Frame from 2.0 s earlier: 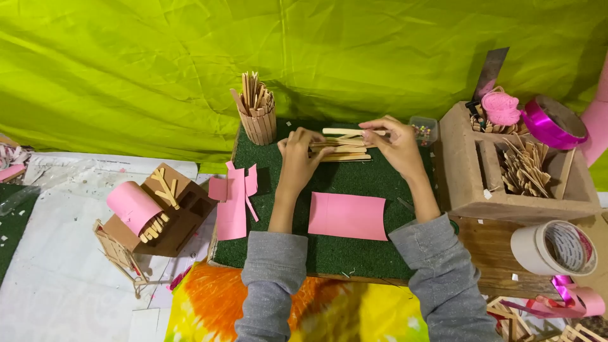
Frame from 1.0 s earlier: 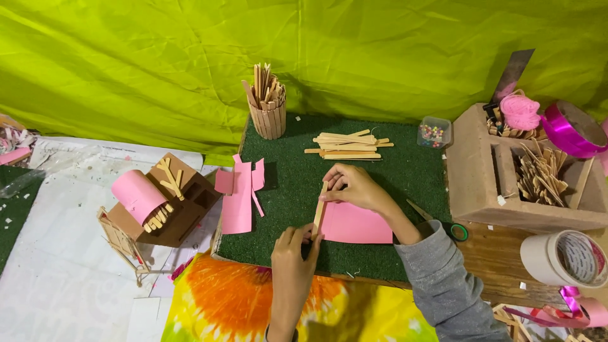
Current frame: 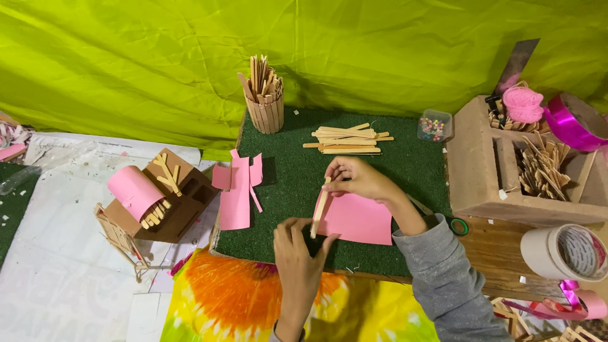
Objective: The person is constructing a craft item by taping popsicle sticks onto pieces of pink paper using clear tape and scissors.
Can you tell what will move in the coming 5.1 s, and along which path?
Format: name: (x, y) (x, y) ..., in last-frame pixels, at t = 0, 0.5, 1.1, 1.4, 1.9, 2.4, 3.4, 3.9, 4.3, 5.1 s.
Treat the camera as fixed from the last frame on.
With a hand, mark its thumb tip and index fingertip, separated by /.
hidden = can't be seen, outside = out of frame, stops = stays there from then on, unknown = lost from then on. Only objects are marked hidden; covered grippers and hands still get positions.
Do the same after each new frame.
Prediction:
wooden popsicle stick: (320, 207) (328, 193) (376, 186) (388, 204) (392, 232) (377, 242) (368, 231) (371, 233) (376, 234) (387, 237)
pink paper rectangle: (353, 218) (356, 213) (317, 187) stops
left hand: (339, 235)/(308, 220) (346, 240)/(344, 228) (314, 212)/(310, 202) (329, 222)/(325, 202) (362, 231)/(369, 207) (340, 236)/(337, 213) (332, 233)/(335, 224) (332, 231)/(332, 224) (338, 229)/(337, 220) (342, 234)/(343, 228)
right hand: (328, 191)/(328, 180) (334, 170)/(333, 163) (389, 168)/(386, 153) (388, 225)/(390, 218) (394, 263)/(395, 255) (396, 258)/(400, 250) (387, 243)/(386, 233) (389, 243)/(388, 235) (389, 243)/(391, 235) (548, 257)/(562, 253)

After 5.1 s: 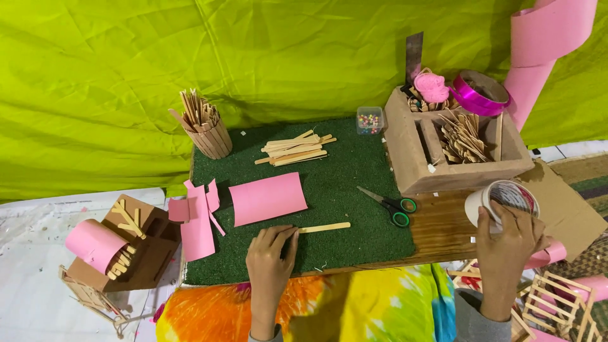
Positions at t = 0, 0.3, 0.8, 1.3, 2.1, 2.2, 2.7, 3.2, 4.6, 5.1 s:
thin white tape roll: (511, 204) (512, 203) (512, 202) (491, 209) (327, 201) (323, 195) (318, 195) (316, 198) stops
green-handled scissors: (388, 203) (388, 203) (388, 203) (388, 203) (388, 203) (388, 203) (388, 203) (388, 203) (375, 196) (390, 202)
left hand: (294, 235)/(293, 229) (292, 241)/(287, 225) (377, 232)/(368, 231) (472, 245)/(458, 186) (338, 225)/(331, 172) (336, 218)/(327, 169) (331, 218)/(324, 175) (329, 220)/(322, 178) (331, 223)/(323, 181) (332, 225)/(325, 182)
right hand: (481, 211)/(491, 205) (485, 209)/(503, 197) (481, 214)/(498, 202) (472, 239)/(479, 228) (333, 203)/(333, 181) (331, 193)/(329, 177) (326, 193)/(330, 179) (327, 193)/(327, 180) (378, 195)/(377, 187) (406, 219)/(409, 213)

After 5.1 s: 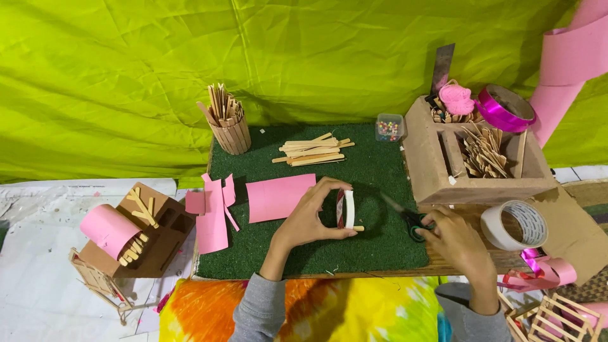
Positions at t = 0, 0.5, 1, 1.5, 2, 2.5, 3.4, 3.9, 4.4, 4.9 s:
green-handled scissors: (409, 217) (385, 214) (380, 203) (377, 205) (378, 206) (378, 207) (378, 206) (380, 206) (379, 211) (401, 201)
left hand: (352, 235)/(349, 190) (350, 237)/(348, 193) (348, 240)/(349, 194) (348, 241)/(350, 195) (349, 240)/(349, 194) (349, 242)/(350, 196) stops
right hand: (422, 235)/(426, 229) (408, 231)/(408, 219) (403, 223)/(406, 205) (397, 224)/(400, 205) (397, 224)/(399, 207) (400, 222)/(401, 207) (398, 220)/(399, 208) (403, 217)/(403, 209) (395, 238)/(405, 201) (420, 219)/(426, 203)

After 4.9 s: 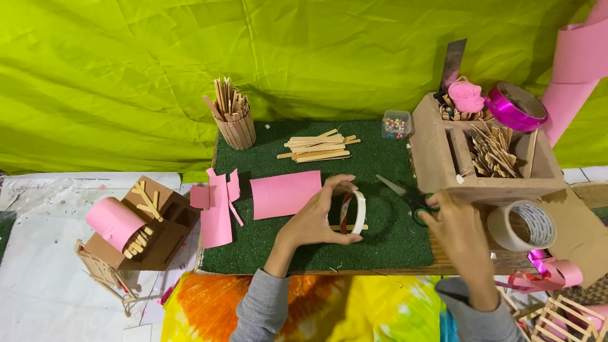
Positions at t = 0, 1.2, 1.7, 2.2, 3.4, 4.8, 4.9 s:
wooden popsicle stick: (339, 227) (339, 227) (339, 227) (341, 228) (336, 229) (345, 189) (341, 190)
thin white tape roll: (353, 213) (385, 182) (383, 174) stops
green-handled scissors: (409, 197) (424, 205) stops
left hand: (355, 241)/(350, 175) (302, 214)/(334, 218) (312, 222)/(340, 221) (327, 234)/(347, 225) (326, 239)/(317, 210) (332, 193)/(332, 176) (331, 193)/(332, 178)
right hand: (427, 215)/(433, 199) (372, 205)/(373, 191) (346, 225)/(345, 217) (353, 229)/(353, 229) (342, 233)/(344, 230) (350, 190)/(350, 187) (344, 192)/(346, 191)

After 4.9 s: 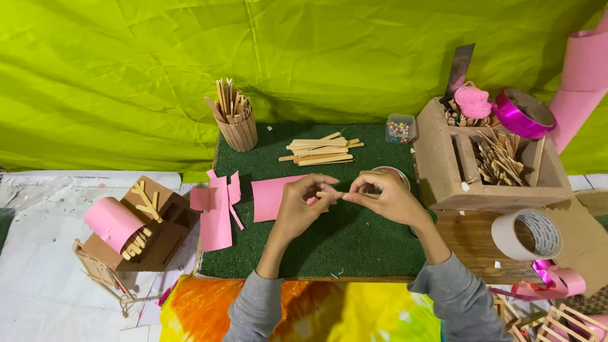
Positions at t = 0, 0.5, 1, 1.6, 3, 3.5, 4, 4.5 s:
wooden popsicle stick: (346, 195) (337, 191) (335, 190) (345, 183) (343, 182) (340, 180) (339, 184) (340, 186)
left hand: (335, 197)/(337, 182) (327, 188)/(327, 179) (328, 188)/(328, 181) (316, 212)/(299, 181) (331, 164)/(333, 173) (335, 167)/(332, 175) (334, 170)/(338, 166) (337, 172)/(341, 165)
right hand: (348, 197)/(351, 196) (344, 194)/(339, 195) (344, 194)/(339, 194) (351, 188)/(347, 187) (348, 188)/(346, 178) (345, 184)/(342, 180) (343, 186)/(342, 184) (342, 188)/(341, 185)

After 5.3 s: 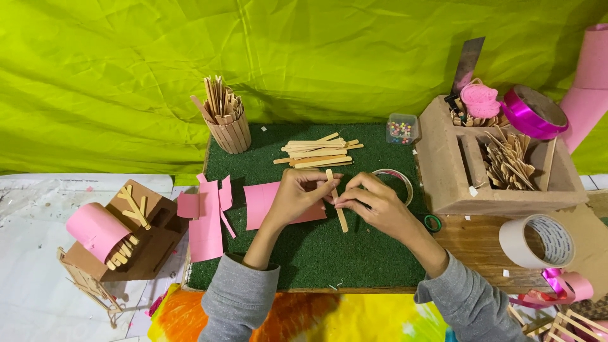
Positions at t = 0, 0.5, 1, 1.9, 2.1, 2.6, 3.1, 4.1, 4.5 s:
wooden popsicle stick: (337, 200) (338, 202) (337, 202) (338, 204) (338, 203) (336, 194) (336, 194) (321, 197) (291, 215)
pink paper rectangle: (284, 206) (284, 206) (284, 206) (284, 206) (284, 206) (284, 206) (284, 206) (316, 221) (323, 233)
left hand: (334, 183)/(338, 176) (335, 187)/(338, 182) (335, 185)/(339, 179) (335, 188)/(340, 182) (334, 185)/(338, 178) (331, 177)/(332, 167) (330, 175)/(330, 162) (322, 254)/(327, 232) (335, 269)/(324, 249)
right hand: (341, 204)/(341, 204) (341, 206)/(342, 206) (341, 206)/(341, 204) (341, 204)/(342, 204) (346, 203)/(345, 204) (404, 153)/(404, 153) (354, 204)/(347, 205) (329, 190)/(331, 154) (294, 205)/(290, 182)

